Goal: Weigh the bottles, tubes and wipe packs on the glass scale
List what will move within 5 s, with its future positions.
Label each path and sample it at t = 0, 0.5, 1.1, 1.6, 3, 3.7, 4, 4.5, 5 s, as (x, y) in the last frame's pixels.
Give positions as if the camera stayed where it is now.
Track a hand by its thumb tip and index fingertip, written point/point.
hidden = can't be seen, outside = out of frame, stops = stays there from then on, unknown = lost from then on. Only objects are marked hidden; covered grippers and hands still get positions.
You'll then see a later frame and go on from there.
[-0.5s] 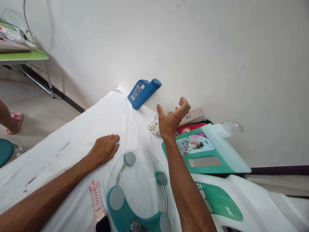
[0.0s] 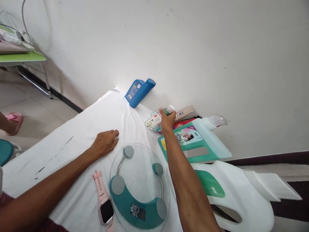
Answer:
clear drink bottle with white cap: (158, 119) (169, 137) (166, 151) (166, 151) (166, 151) (166, 151) (158, 140) (136, 100) (129, 93)
left hand: (115, 138)/(116, 138) (115, 138)/(116, 136) (115, 140)/(117, 138) (123, 149)/(118, 155) (124, 139)/(123, 142) (119, 136)/(118, 138) stops
right hand: (160, 108)/(167, 111) (174, 134)/(177, 130) (173, 179)/(183, 165) (176, 198)/(166, 196) (166, 177)/(161, 177) (161, 153)/(176, 147) (159, 131)/(167, 129) (139, 90)/(142, 89) (131, 82)/(136, 83)

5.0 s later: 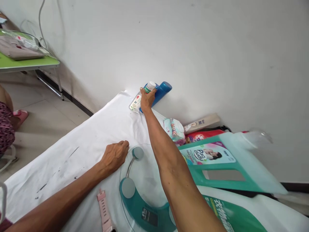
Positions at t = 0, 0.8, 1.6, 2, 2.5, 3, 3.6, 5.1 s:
pack of wet wipes: (174, 130) hidden (156, 167) (158, 174) (158, 174) (158, 174) (158, 174) (134, 116)
pink smartwatch: (105, 216) (105, 216) (105, 216) (105, 216) outside outside outside outside
left hand: (127, 147)/(127, 150) (127, 147)/(126, 150) (126, 147)/(126, 148) (125, 148)/(127, 148) (124, 148)/(127, 147) (126, 150)/(129, 149) (148, 182)/(150, 179) (133, 152)/(125, 161)

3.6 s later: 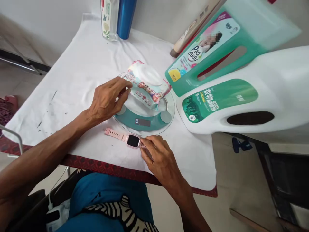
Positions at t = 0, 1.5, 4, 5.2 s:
pack of wet wipes: (146, 84) (104, 37) stops
white jug with green label: (246, 98) (246, 98) hidden (203, 67)
pink smartwatch: (134, 140) (133, 143) (133, 143) (183, 148)
left hand: (128, 89)/(132, 90) (114, 79)/(110, 91) (123, 83)/(118, 90) (200, 168)/(179, 142)
right hand: (145, 147)/(138, 140) (102, 45)/(109, 24) unknown

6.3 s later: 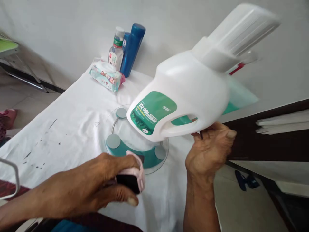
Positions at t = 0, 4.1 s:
white jug with green label: (186, 93) (98, 61)
green Paodudu detergent jug: (237, 95) (184, 103)
pink smartwatch: (131, 179) (93, 143)
left hand: (139, 193)/(137, 188) (106, 147)/(94, 130)
right hand: (234, 129)/(204, 122) (245, 129)/(209, 135)

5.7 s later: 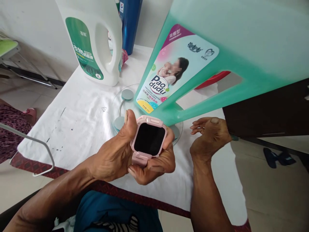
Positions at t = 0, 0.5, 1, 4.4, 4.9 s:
green Paodudu detergent jug: (212, 61) (212, 61) (198, 42) (149, 14) (149, 14)
red OMO detergent jug: (212, 80) (212, 80) (212, 80) hidden (186, 55)
pink smartwatch: (149, 139) (150, 137) (138, 126) (89, 92) (82, 85)
left hand: (143, 102)/(174, 146) (143, 106)/(172, 142) (134, 96)/(156, 133) (80, 71)/(117, 88) (69, 66)/(101, 84)

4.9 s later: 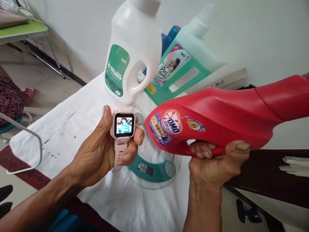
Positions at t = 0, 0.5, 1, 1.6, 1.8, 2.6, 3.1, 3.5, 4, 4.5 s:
red OMO detergent jug: (215, 121) (216, 123) (216, 123) (216, 123) (216, 123) (216, 123) (216, 123) (216, 123) (214, 115) (213, 113)
pink smartwatch: (124, 125) (131, 133) (144, 149) (147, 156) (147, 157) (159, 177) (177, 214) outside (132, 213) hidden
left hand: (115, 98)/(138, 124) (123, 105)/(141, 131) (135, 116)/(152, 145) (142, 123)/(154, 151) (143, 123)/(154, 152) (169, 148)/(164, 169) (190, 188)/(178, 213) outside (131, 198)/(131, 184) (132, 204)/(129, 183)
right hand: (238, 135)/(218, 156) (195, 160)/(227, 151) (137, 186)/(177, 182) (141, 183)/(179, 178) (143, 183)/(181, 179) (151, 182)/(183, 177) (160, 183)/(189, 180) (202, 197)/(208, 193) (236, 135)/(220, 129) (226, 125)/(218, 146)

